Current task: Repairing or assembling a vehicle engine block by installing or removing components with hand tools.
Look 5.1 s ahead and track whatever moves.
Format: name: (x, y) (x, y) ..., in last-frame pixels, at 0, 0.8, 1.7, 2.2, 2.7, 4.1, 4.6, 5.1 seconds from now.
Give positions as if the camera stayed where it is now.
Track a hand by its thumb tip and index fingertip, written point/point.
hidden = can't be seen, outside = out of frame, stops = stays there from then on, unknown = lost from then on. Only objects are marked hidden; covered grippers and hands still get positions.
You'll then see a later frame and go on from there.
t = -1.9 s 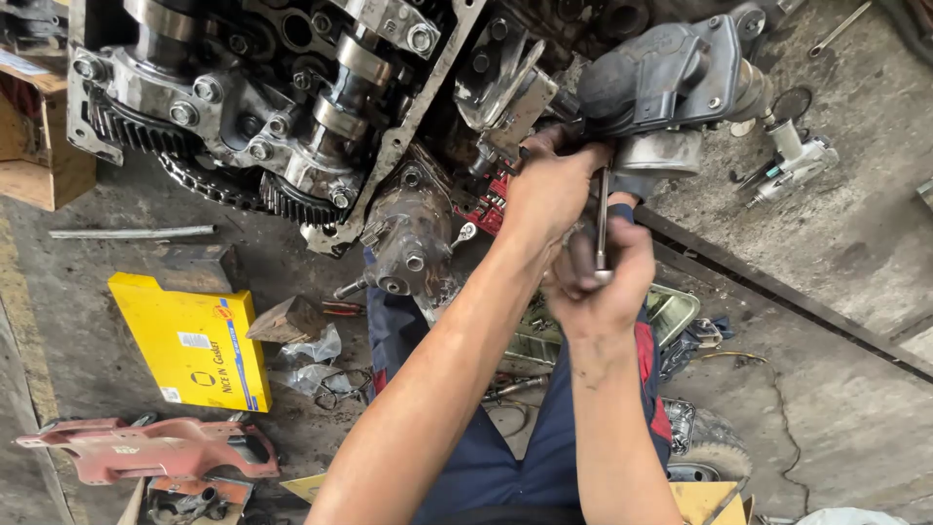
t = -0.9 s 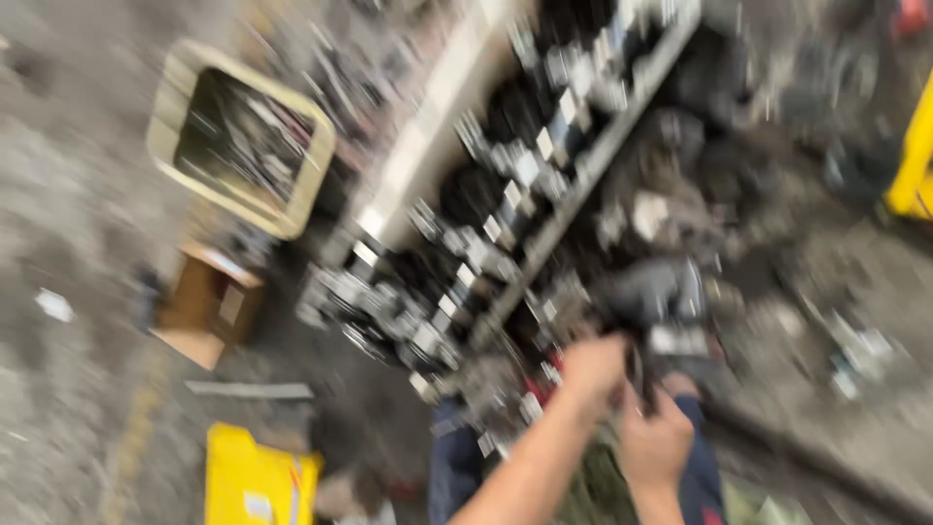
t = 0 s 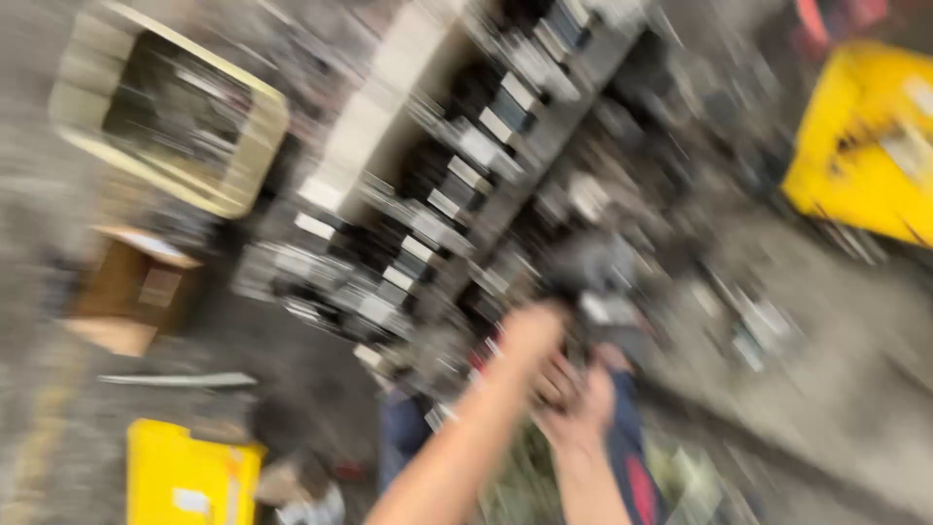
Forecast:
ratchet wrench with long extension bar and socket: (573, 367) (568, 360) (578, 351) (580, 355) (583, 351) (577, 358) (604, 376) (609, 368)
left hand: (559, 324)/(559, 324) (571, 299)/(576, 295) (574, 298)/(582, 295) (575, 298)/(580, 293) (579, 299)/(584, 294) (575, 300)/(580, 295) (616, 313)/(598, 300) (618, 310)/(591, 292)
right hand: (591, 342)/(562, 352) (548, 368)/(575, 336) (553, 372)/(561, 343) (552, 370)/(554, 343) (560, 370)/(564, 343) (555, 371)/(563, 344) (577, 387)/(602, 354) (587, 382)/(609, 348)

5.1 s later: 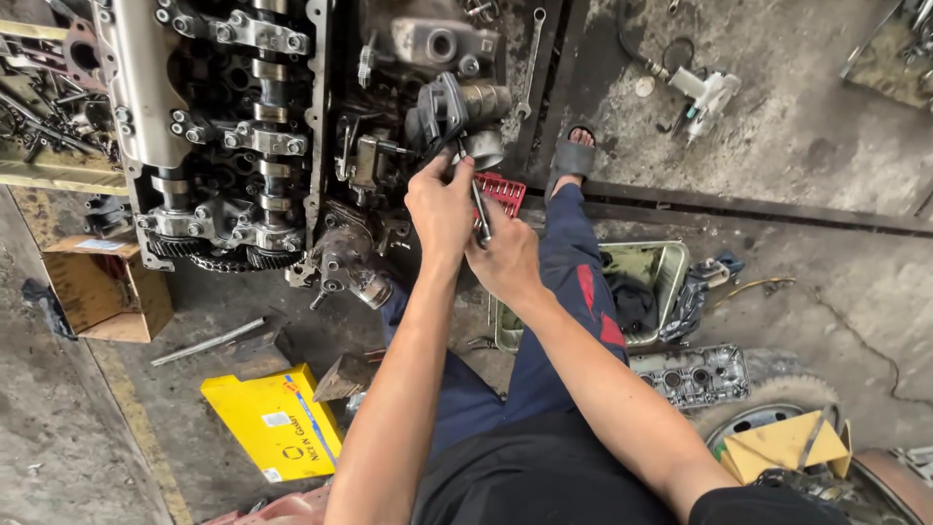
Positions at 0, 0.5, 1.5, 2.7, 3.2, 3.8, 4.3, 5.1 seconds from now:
left hand: (466, 157)/(446, 148) (470, 155)/(450, 146) (471, 149)/(457, 145) (475, 153)/(464, 162) (482, 151)/(474, 156) (485, 151)/(480, 153) (482, 153)/(473, 152) (480, 154)/(468, 160)
right hand: (465, 231)/(474, 194) (468, 239)/(479, 191) (456, 233)/(453, 206) (451, 238)/(470, 207) (451, 242)/(464, 206) (455, 232)/(455, 202) (458, 232)/(465, 188) (465, 239)/(480, 196)

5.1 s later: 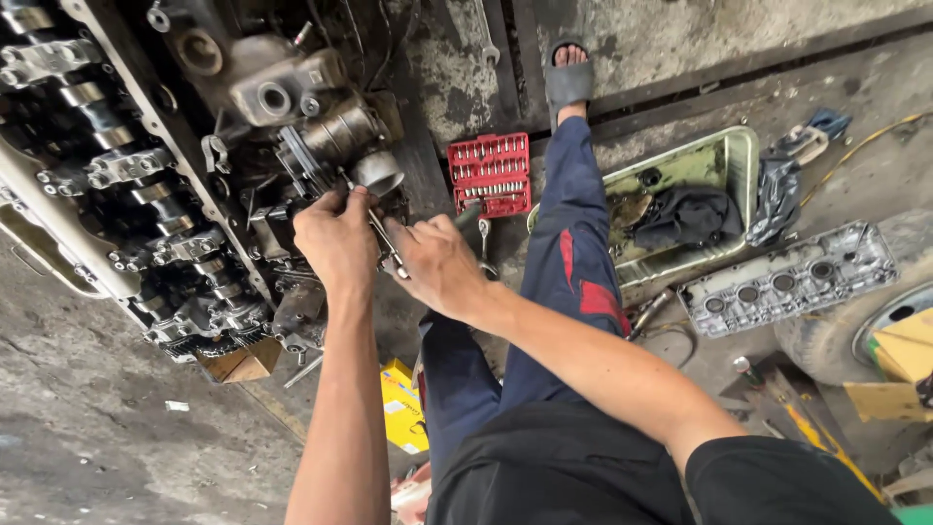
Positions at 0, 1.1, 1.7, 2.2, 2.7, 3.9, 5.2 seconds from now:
ratchet wrench with long extension bar and socket: (386, 241) (392, 232) (382, 233) (381, 233) (377, 224) (392, 226) (409, 225)
left hand: (357, 187)/(356, 192) (358, 179)/(366, 187) (354, 177)/(361, 184) (356, 174)/(356, 180) (357, 178)/(354, 179) (360, 176)/(362, 172) (373, 176)/(399, 184)
right hand: (387, 269)/(384, 223) (379, 279)/(365, 238) (369, 277)/(360, 239) (370, 277)/(373, 242) (376, 274)/(377, 239) (378, 277)/(367, 233) (405, 253)/(406, 226)

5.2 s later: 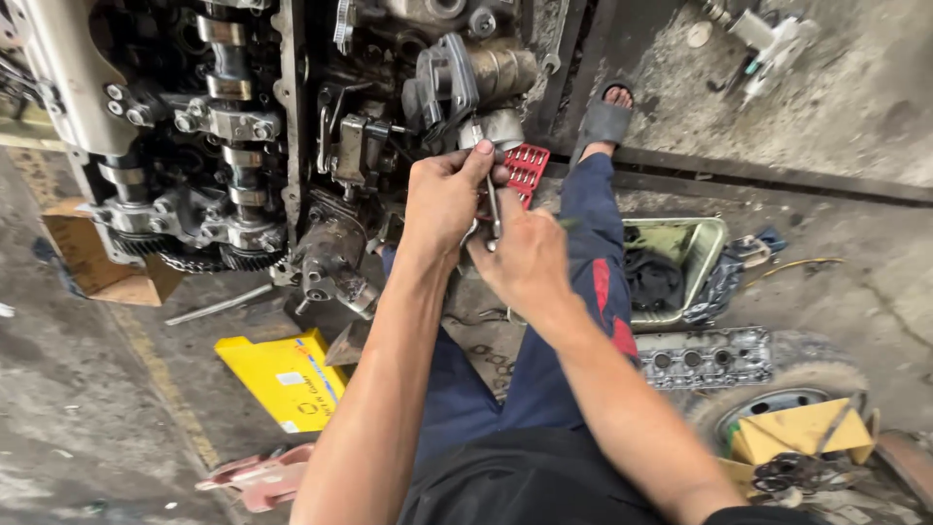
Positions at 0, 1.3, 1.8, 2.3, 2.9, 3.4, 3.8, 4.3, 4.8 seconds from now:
right hand: (471, 236)/(486, 208) (463, 242)/(465, 217) (462, 246)/(471, 225) (472, 240)/(470, 211) (461, 243)/(476, 206) (471, 243)/(471, 213) (492, 238)/(483, 228) stops

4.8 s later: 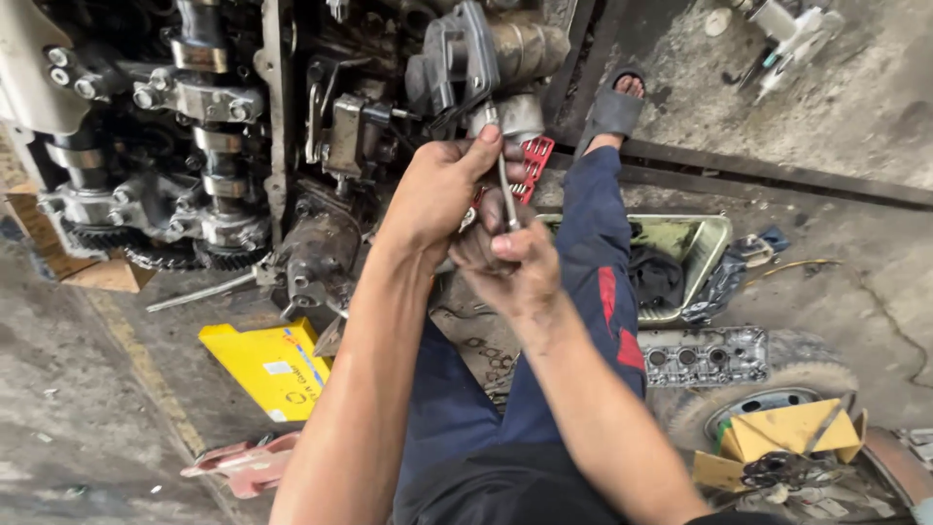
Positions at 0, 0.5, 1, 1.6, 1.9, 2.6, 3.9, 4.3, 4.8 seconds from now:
right hand: (494, 243)/(489, 235) (480, 236)/(480, 213) (472, 241)/(471, 208) (475, 241)/(481, 213) (488, 238)/(487, 208) (475, 244)/(490, 209) (479, 235)/(488, 216) (475, 237)/(481, 220) (485, 241)/(510, 205)

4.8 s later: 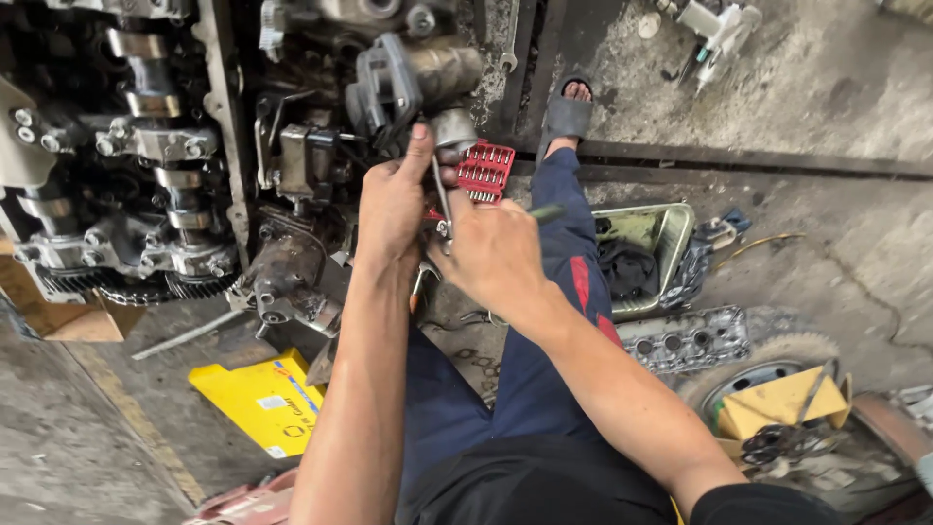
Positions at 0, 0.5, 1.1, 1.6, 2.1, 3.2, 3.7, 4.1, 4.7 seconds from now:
ratchet wrench with long extension bar and socket: (442, 197) (451, 236) (440, 207) (520, 390) outside (468, 208) (467, 183) (481, 185) (484, 179)
left hand: (421, 130)/(452, 164) (422, 164)/(429, 175) (440, 121)/(416, 147) (449, 312)/(460, 301) outside (432, 162)/(442, 158) (438, 140)/(441, 128) (451, 133)/(457, 126) (450, 145)/(465, 146)
right hand: (437, 242)/(455, 207) (455, 269)/(471, 251) (437, 254)/(460, 225) (526, 435)/(543, 400) outside (474, 243)/(483, 208) (468, 207)/(481, 177) (475, 212)/(476, 188) (479, 211)/(474, 185)

